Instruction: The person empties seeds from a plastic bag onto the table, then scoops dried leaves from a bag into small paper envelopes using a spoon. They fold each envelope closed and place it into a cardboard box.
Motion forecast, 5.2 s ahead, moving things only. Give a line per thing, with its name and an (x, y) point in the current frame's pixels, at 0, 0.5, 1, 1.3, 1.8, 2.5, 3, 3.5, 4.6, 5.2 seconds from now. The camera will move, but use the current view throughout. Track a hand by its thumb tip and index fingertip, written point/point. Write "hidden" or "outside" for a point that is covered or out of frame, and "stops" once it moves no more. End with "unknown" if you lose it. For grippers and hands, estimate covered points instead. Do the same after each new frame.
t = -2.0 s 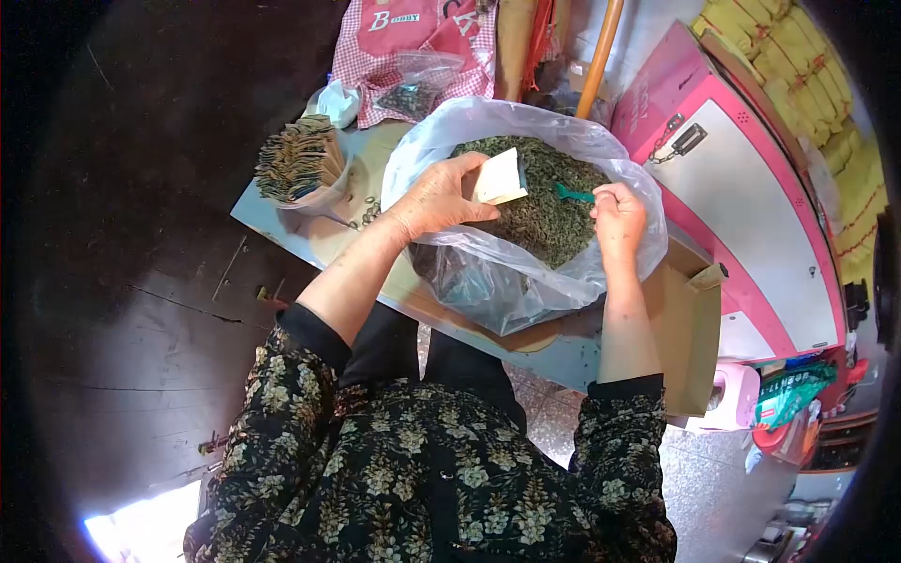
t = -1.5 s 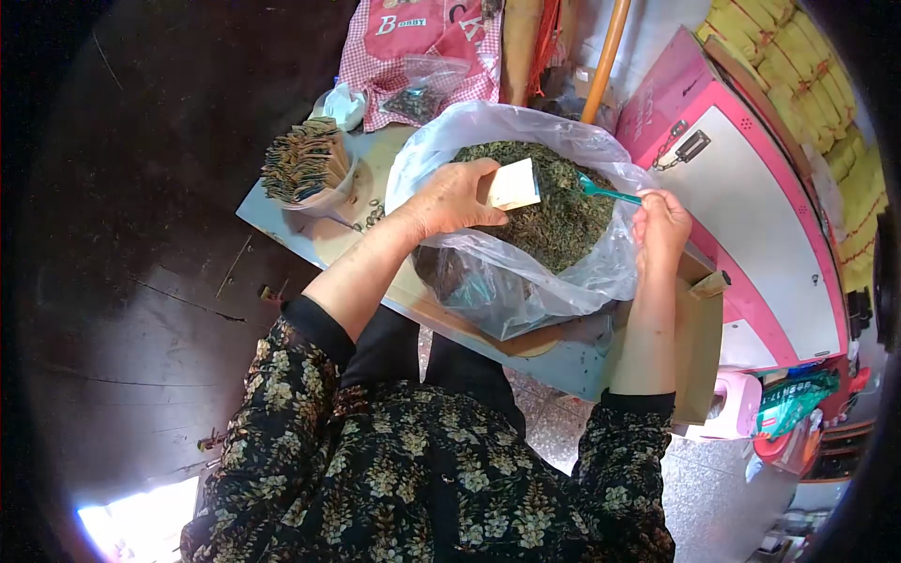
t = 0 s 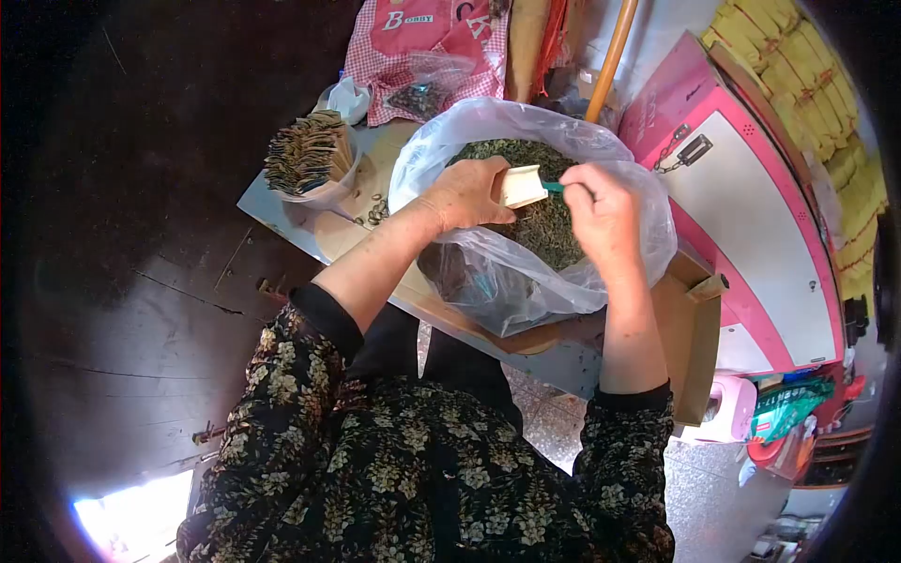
green plastic spoon: (553, 186) (602, 203) (606, 191) (605, 184) (556, 179) (583, 195) (608, 185) (580, 180) (591, 195) (565, 181)
right hand: (574, 182)/(568, 179) (640, 197)/(635, 193) (645, 193)/(638, 192) (649, 183)/(641, 182) (584, 173)/(580, 173) (609, 193)/(600, 191) (649, 185)/(641, 183) (611, 169)/(601, 169) (625, 198)/(617, 197) (613, 172)/(602, 173)

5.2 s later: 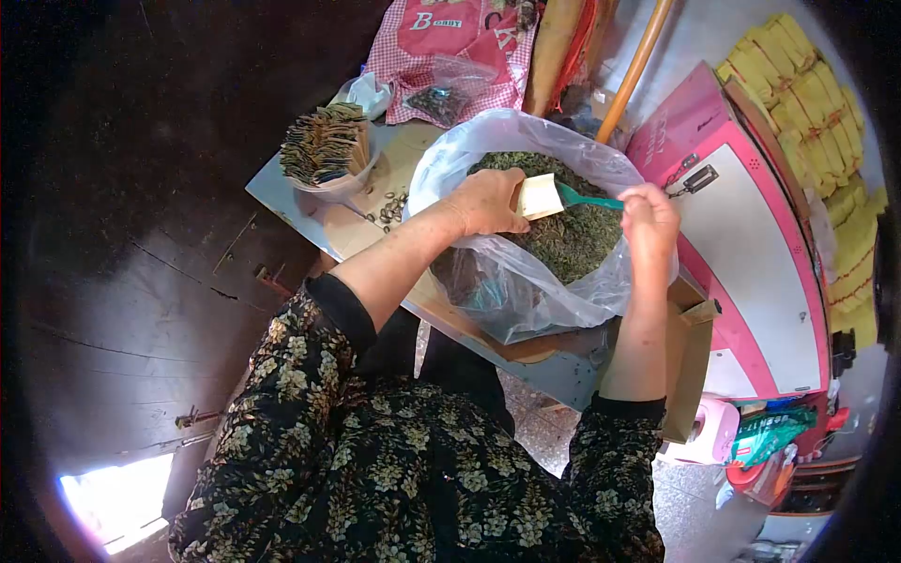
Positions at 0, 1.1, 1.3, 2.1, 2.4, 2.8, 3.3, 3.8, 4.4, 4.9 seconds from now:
green plastic spoon: (586, 200) (609, 211) (617, 203) (589, 224) (578, 232) stops
small paper envelope: (538, 197) (537, 195) (536, 196) (534, 194) (559, 198) (558, 200) (580, 220) (709, 328) (696, 319) (693, 317)
left hand: (525, 230)/(515, 194) (523, 230)/(512, 194) (523, 228)/(513, 193) (523, 229)/(512, 193) (555, 231)/(545, 185) (551, 236)/(539, 178) (559, 262)/(564, 219) (457, 364)/(470, 349) (449, 354)/(459, 345) (446, 357)/(458, 348)
right hand: (631, 195)/(621, 196) (648, 218)/(639, 216) (660, 211)/(651, 208) (620, 239)/(616, 231) (577, 218)/(579, 194) (595, 200)/(593, 194) (610, 229)/(611, 216) (724, 329)/(723, 328) (709, 314)/(710, 315) (705, 314)/(709, 312)

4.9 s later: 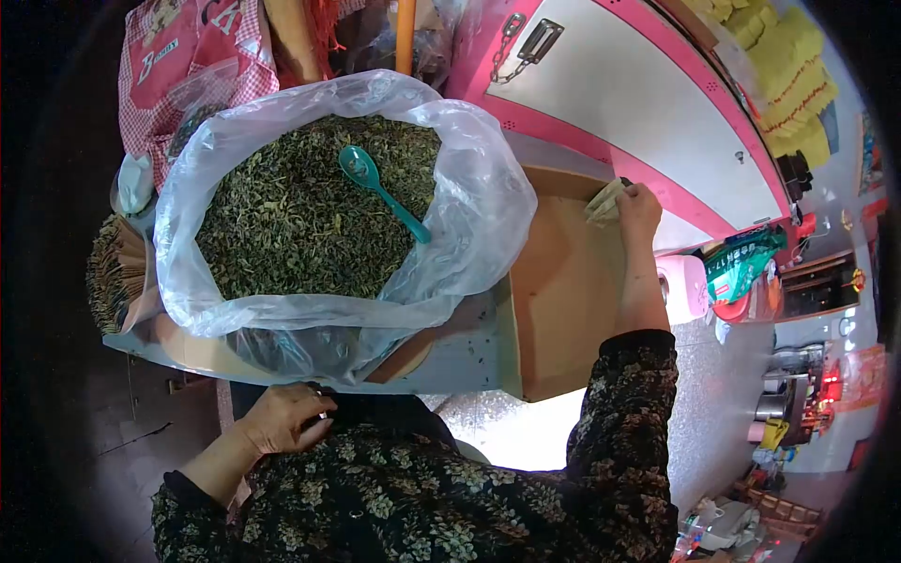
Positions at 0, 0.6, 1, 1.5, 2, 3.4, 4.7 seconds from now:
left hand: (326, 424)/(332, 408) (323, 428)/(331, 412) (328, 420)/(326, 407) (135, 362)/(128, 358) (129, 337)/(130, 337) (273, 380)/(277, 358) (293, 302)/(280, 229)
right hand: (623, 197)/(627, 192) (628, 198)/(634, 190) (629, 187)/(638, 182) (587, 186)/(590, 168) (591, 209)/(587, 193) (296, 321)/(292, 294) (318, 335)/(266, 288)

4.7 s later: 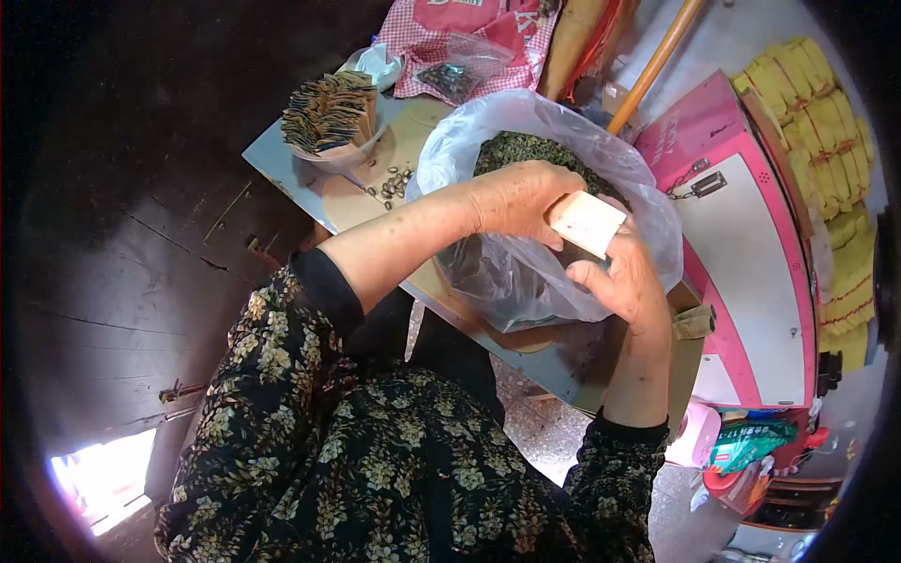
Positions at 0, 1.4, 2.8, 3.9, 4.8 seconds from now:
green plastic spoon: hidden (624, 220) (606, 208) (619, 221) (591, 196)
small paper envelope: (587, 222) (544, 176) (558, 188) (557, 185) (554, 182)
left hand: (552, 246)/(580, 202) (529, 215)/(535, 168) (534, 216)/(524, 188) (534, 217)/(525, 185) (536, 214)/(528, 176)
right hand: (576, 272)/(568, 225) (641, 232)/(641, 224) (638, 212)/(626, 205) (644, 233)/(636, 225) (623, 211)/(614, 201)

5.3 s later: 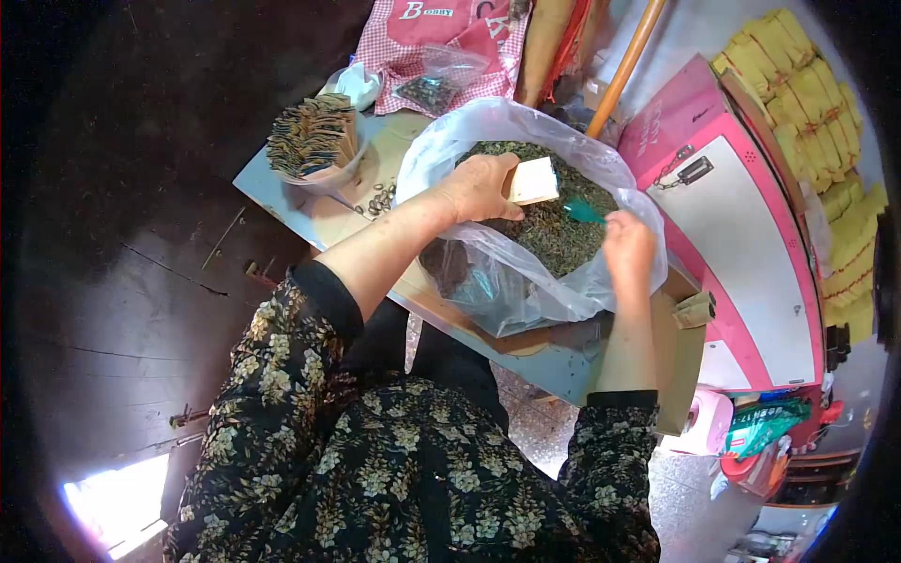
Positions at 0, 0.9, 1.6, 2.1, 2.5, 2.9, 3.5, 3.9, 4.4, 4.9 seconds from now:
green plastic spoon: (590, 214) (603, 201) (606, 198) (610, 207) (592, 199) (579, 188) (583, 235) stops
small paper envelope: (532, 182) (532, 183) (532, 183) (532, 183) (532, 186) (532, 184) (566, 190) (569, 186) (585, 200) (587, 206)
left hand: (517, 216)/(508, 179) (518, 217)/(508, 181) (517, 219)/(507, 182) (517, 217)/(507, 181) (515, 219)/(508, 182) (516, 219)/(508, 181) (554, 224)/(548, 182) (562, 232)/(552, 174) (573, 250)/(565, 186) (574, 249)/(574, 200)
right hand: (619, 224)/(616, 222) (639, 206)/(626, 200) (648, 213)/(641, 206) (643, 217)/(632, 211) (631, 202)/(617, 197) (625, 196)/(615, 189) (590, 214)/(596, 178) (597, 207)/(608, 172) (623, 207)/(623, 196) (625, 223)/(629, 207)

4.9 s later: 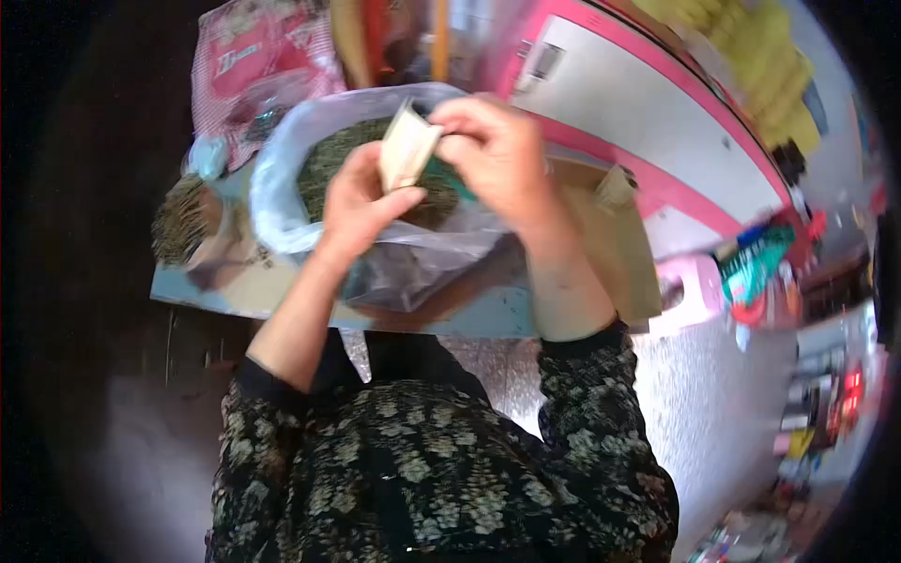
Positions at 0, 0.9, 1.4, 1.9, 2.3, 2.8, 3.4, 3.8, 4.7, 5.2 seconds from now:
small paper envelope: (408, 148) (623, 217) (618, 202) (617, 200) (616, 200) (617, 200) (623, 209) stops
left hand: (419, 194)/(400, 149) (475, 342)/(489, 310) (466, 355)/(478, 332) (466, 363)/(476, 342) (464, 363)/(476, 342) (465, 361)/(476, 341) (446, 359)/(448, 351) (257, 269)/(254, 265) (250, 267)/(244, 265) outside/(206, 557)
right hand: (443, 142)/(437, 125) (636, 210)/(638, 214) (628, 195)/(633, 199) (628, 197)/(630, 194) (628, 196)/(632, 192) (631, 200)/(636, 191) (641, 201)/(652, 185) (656, 196)/(674, 176) (512, 208)/(523, 156) (228, 293)/(218, 289)

